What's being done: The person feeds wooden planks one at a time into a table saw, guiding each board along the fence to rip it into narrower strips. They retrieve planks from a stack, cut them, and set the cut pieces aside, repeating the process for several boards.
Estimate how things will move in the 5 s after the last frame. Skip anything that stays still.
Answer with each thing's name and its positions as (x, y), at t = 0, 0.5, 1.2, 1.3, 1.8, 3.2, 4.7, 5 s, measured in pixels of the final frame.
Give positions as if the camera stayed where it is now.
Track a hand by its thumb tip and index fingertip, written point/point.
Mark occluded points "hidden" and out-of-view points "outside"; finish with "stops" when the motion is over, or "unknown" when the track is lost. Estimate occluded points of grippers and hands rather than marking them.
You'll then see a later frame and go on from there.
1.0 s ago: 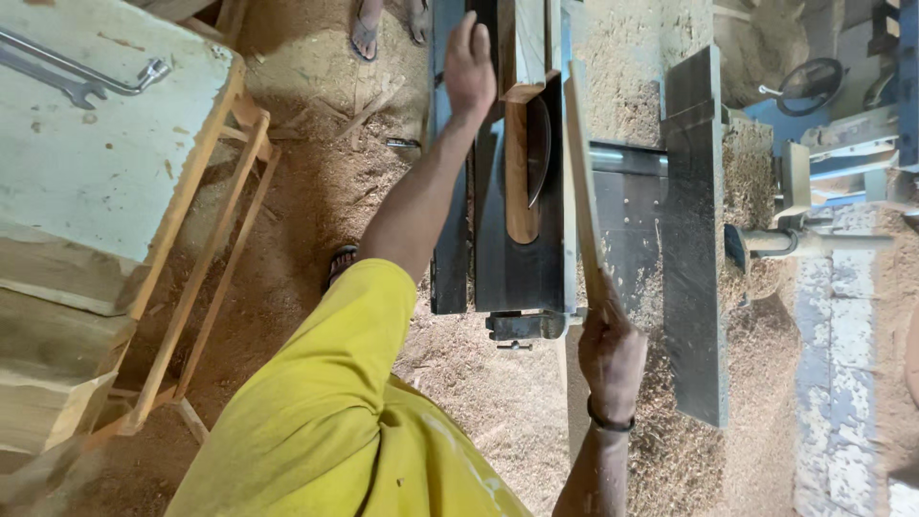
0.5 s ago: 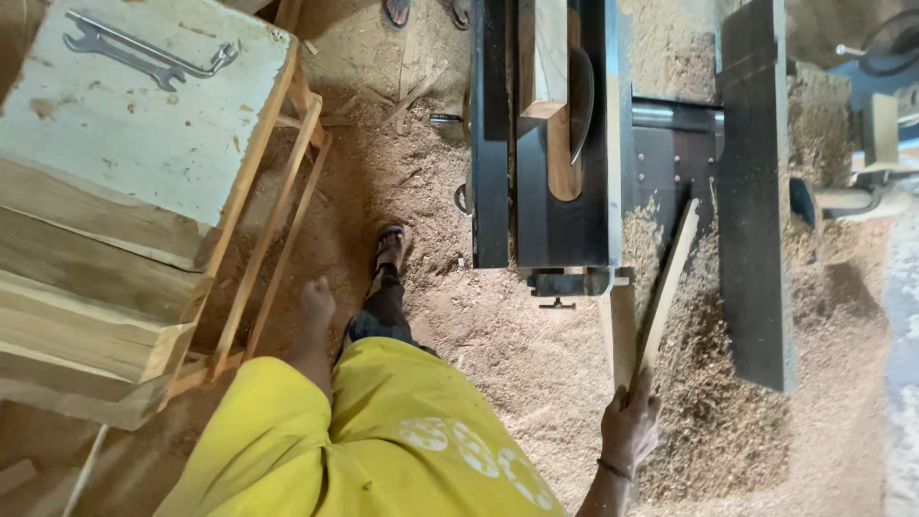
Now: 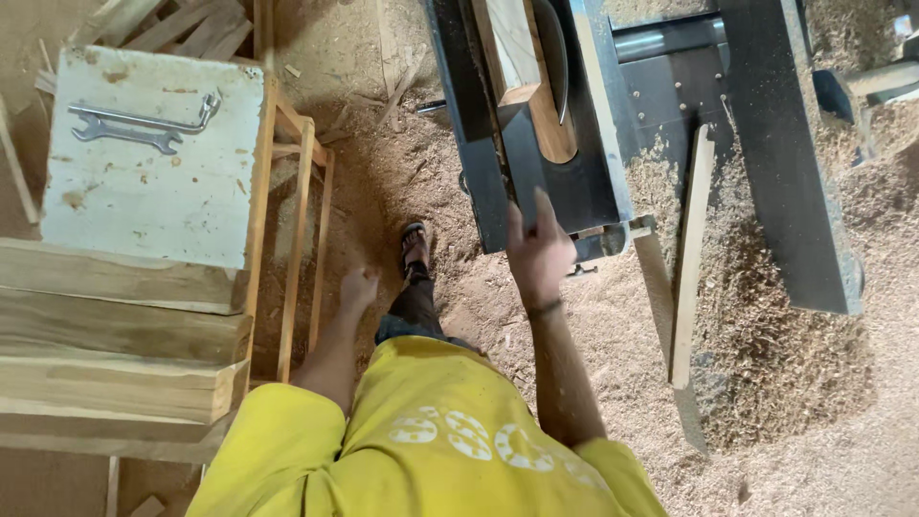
thick wooden plank: (508, 40) (496, 0) (552, 271) (567, 290) (609, 279) (599, 212) (568, 124) (562, 105)
left hand: (389, 258)/(375, 268) (376, 257)/(369, 257) (527, 225)/(511, 186) (553, 250)/(533, 206) (587, 225)/(569, 194) (576, 182)/(551, 151) (554, 98)/(537, 72) (551, 78)/(533, 52)
right hand: (518, 209)/(544, 193) (499, 92)/(543, 78) (568, 414)/(602, 408) (578, 430)/(613, 426) (624, 417)/(654, 410) (609, 344)/(607, 335) (594, 255)/(591, 251) (588, 235)/(587, 229)

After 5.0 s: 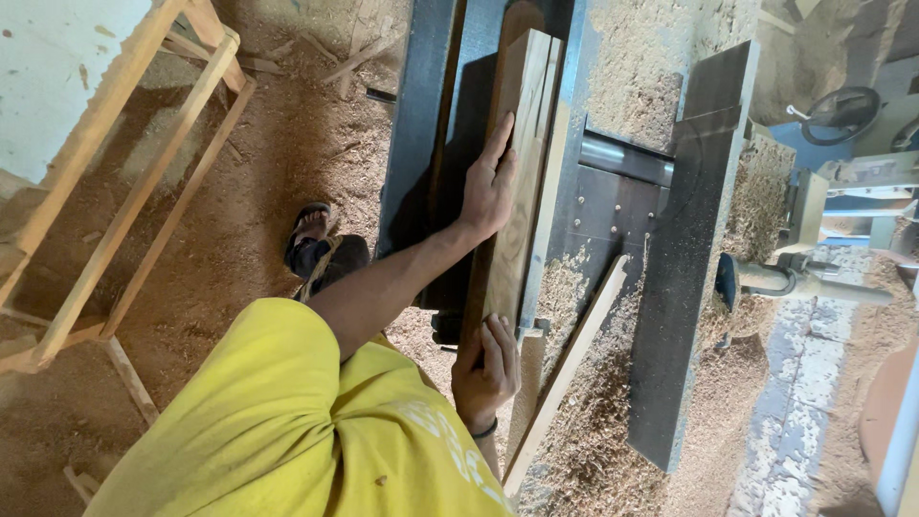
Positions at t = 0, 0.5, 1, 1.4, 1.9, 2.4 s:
thin wooden push stick: (567, 373) (567, 373) (567, 373) (567, 373) (567, 373) (582, 361)
thick wooden plank: (511, 201) (520, 158) (530, 131) (525, 114) (525, 116) (520, 147)
left hand: (513, 151)/(507, 115) (521, 111)/(516, 75) (531, 68)/(522, 30) (490, 203)/(499, 172) (498, 207)/(495, 171) (504, 183)/(499, 149)
right hand: (484, 328)/(486, 322) (490, 291)/(492, 285) (496, 259)/(496, 257) (504, 230)/(507, 229) (518, 242)/(511, 227) (525, 452)/(537, 438)

